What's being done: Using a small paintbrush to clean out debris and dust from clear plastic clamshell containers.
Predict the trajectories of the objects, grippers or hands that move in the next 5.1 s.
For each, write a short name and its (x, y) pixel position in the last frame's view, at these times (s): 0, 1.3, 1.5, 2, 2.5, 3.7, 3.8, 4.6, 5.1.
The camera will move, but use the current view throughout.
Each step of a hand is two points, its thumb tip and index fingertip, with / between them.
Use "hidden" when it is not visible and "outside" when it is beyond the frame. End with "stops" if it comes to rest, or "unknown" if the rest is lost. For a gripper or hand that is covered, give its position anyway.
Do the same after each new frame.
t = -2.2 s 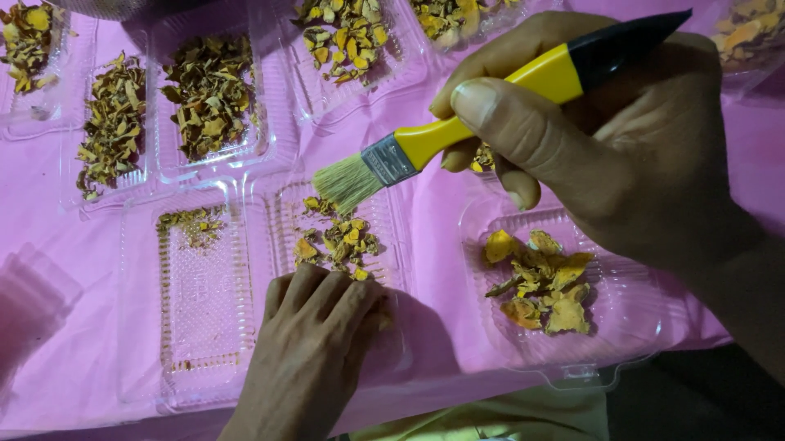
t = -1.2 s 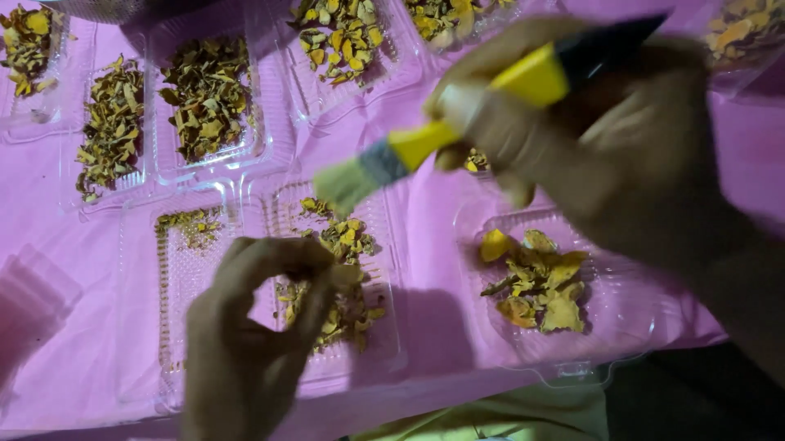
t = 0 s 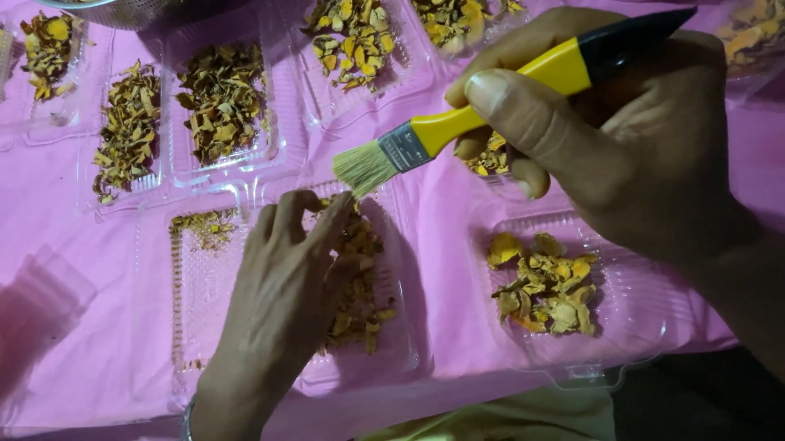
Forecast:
yellow and black paintbrush: (515, 93) (503, 99) (532, 50) (523, 70) (516, 93) (511, 104) (513, 104) (510, 110) (483, 130)
thin dried turmeric piece: hidden (337, 250) (477, 273) hidden hidden hidden hidden hidden hidden
left hand: (354, 265)/(348, 196) (354, 267)/(357, 251) (471, 287)/(479, 270) (503, 286)/(511, 270) (327, 290)/(304, 221) (317, 292)/(319, 267) (324, 288)/(322, 267) (353, 274)/(365, 221) (352, 265)/(349, 251)
right hand: (477, 77)/(467, 88) (479, 110)/(465, 101) (516, 14)/(502, 54) (502, 45)/(478, 58) (473, 68)/(457, 76) (473, 93)/(466, 105) (473, 92)/(466, 105) (467, 99)/(461, 110) (452, 136)/(445, 139)

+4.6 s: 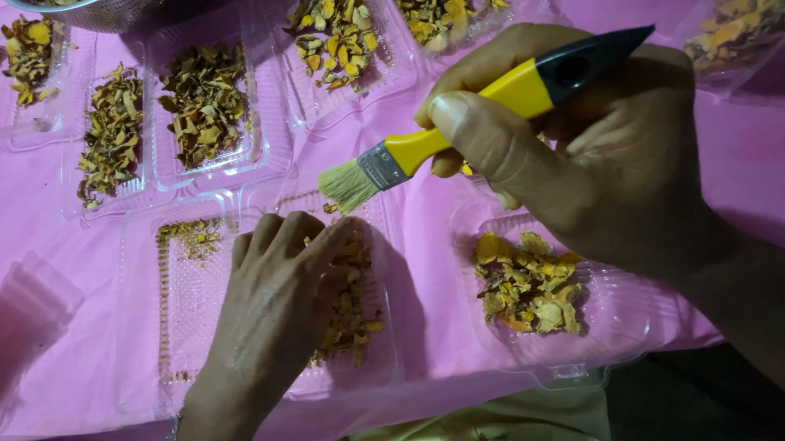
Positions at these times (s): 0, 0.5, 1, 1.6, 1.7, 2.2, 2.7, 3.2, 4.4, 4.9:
yellow and black paintbrush: (485, 110) (459, 131) (430, 187) (417, 175) (408, 212) (484, 63) (485, 72) (484, 81) (484, 92) (468, 106)
pale dried turmeric slice: hidden hidden (313, 257) (295, 254) (292, 257) (437, 265) hidden hidden hidden hidden
left hand: (341, 275)/(352, 222) (339, 266)/(336, 252) (319, 266)/(322, 241) (299, 263)/(302, 238) (299, 262)/(303, 233) (447, 276)/(459, 256) (447, 283)/(447, 280) (307, 255)/(295, 232) (341, 256)/(342, 238) (336, 256)/(336, 254)
right hand: (440, 100)/(436, 110) (428, 137)/(422, 140) (409, 192)/(403, 197) (410, 190)/(396, 189) (393, 226)/(384, 226) (466, 32)/(441, 57) (463, 49)/(453, 53) (461, 67)/(449, 64) (447, 78)/(444, 78) (433, 96)/(429, 102)

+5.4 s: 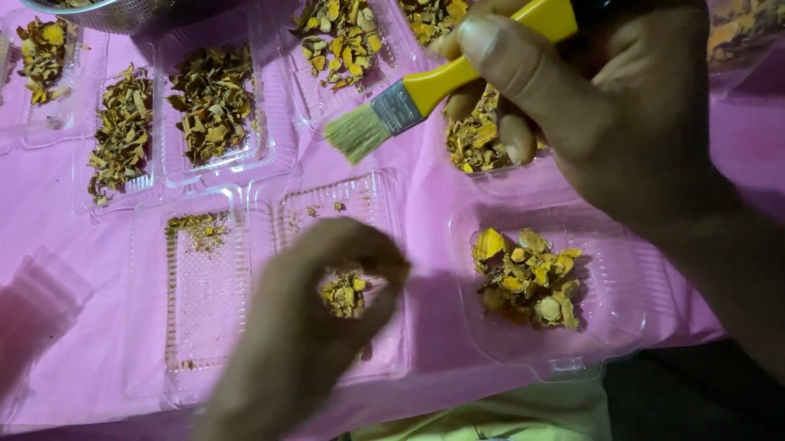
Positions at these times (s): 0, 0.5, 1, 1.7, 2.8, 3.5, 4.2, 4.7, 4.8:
yellow and black paintbrush: (497, 51) (490, 74) (494, 89) (494, 94) (472, 85) (478, 94) (506, 66) (511, 51) (508, 65)
left hand: (407, 284)/(409, 274) (404, 257)/(407, 271) (371, 349)/(376, 271) (347, 314)/(347, 303) (495, 297)/(511, 266) (370, 306)/(369, 281) (367, 235)/(365, 229) (421, 299)/(419, 288) (335, 317)/(331, 295)
right hand: (471, 24)/(461, 61) (464, 49)/(466, 60) (454, 108)/(448, 110) (446, 158)/(438, 162) (452, 64)/(447, 67) (457, 76)/(448, 78) (485, 54)/(477, 65) (502, 12)/(487, 42) (500, 33)/(488, 57)

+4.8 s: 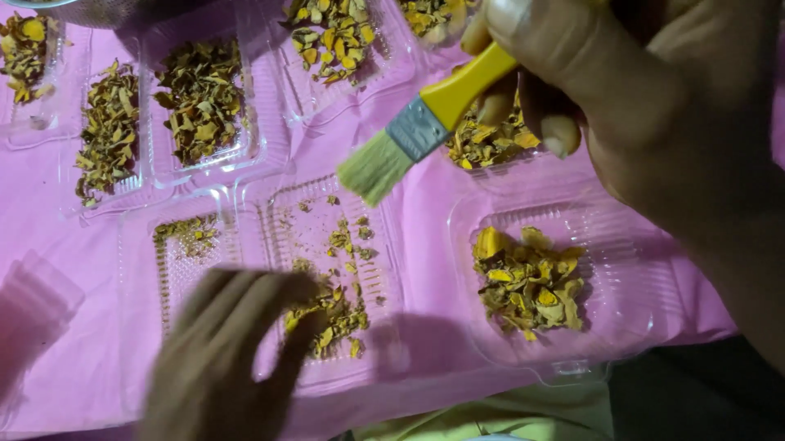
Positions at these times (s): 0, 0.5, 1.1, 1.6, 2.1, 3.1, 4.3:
yellow and black paintbrush: (509, 55) (502, 83) (422, 224) (500, 50) (493, 71) (455, 144) (491, 67)
small dried turmeric piece: hidden hidden (326, 308) (427, 271) hidden hidden hidden
left hand: (333, 319)/(327, 297) (327, 343)/(316, 298) (322, 311)/(317, 297) (428, 287)/(435, 272) (319, 345)/(285, 301) (303, 312)/(301, 295) (321, 365)/(310, 331)
right hand: (500, 21)/(488, 47) (459, 106)/(454, 111) (405, 253)/(393, 252) (469, 36)/(472, 51) (474, 44)/(486, 59) (432, 153)/(420, 154) (484, 40)/(510, 55)

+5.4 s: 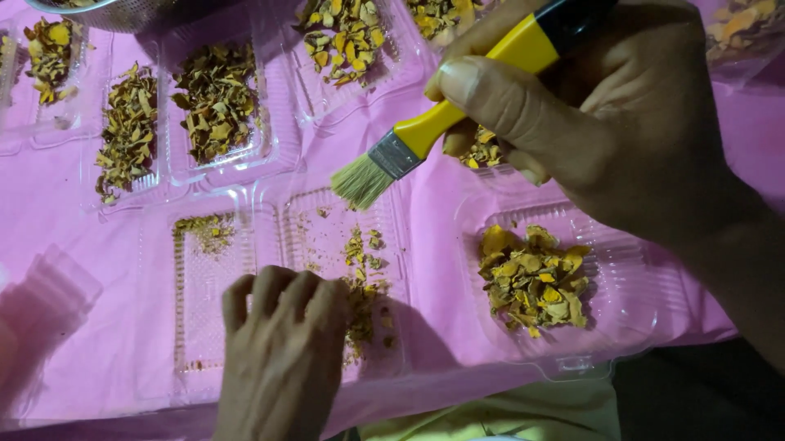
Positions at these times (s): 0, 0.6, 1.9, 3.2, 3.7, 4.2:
yellow and black paintbrush: (481, 88) (475, 103) (399, 233) (506, 44) outside (768, 196)
clear clamshell container with turmeric crumbs: (272, 287) (272, 287) (272, 287) (272, 287) (215, 307) (141, 315)
left hand: (339, 317)/(335, 304) (358, 326)/(351, 297) (315, 310)/(316, 296) (410, 307)/(395, 272) (321, 347)/(315, 282) (369, 311)/(363, 244)
right hand: (454, 68)/(454, 66) (440, 91)/(445, 94) (394, 265)/(373, 257) outside/(489, 41) outside outside/(752, 169)

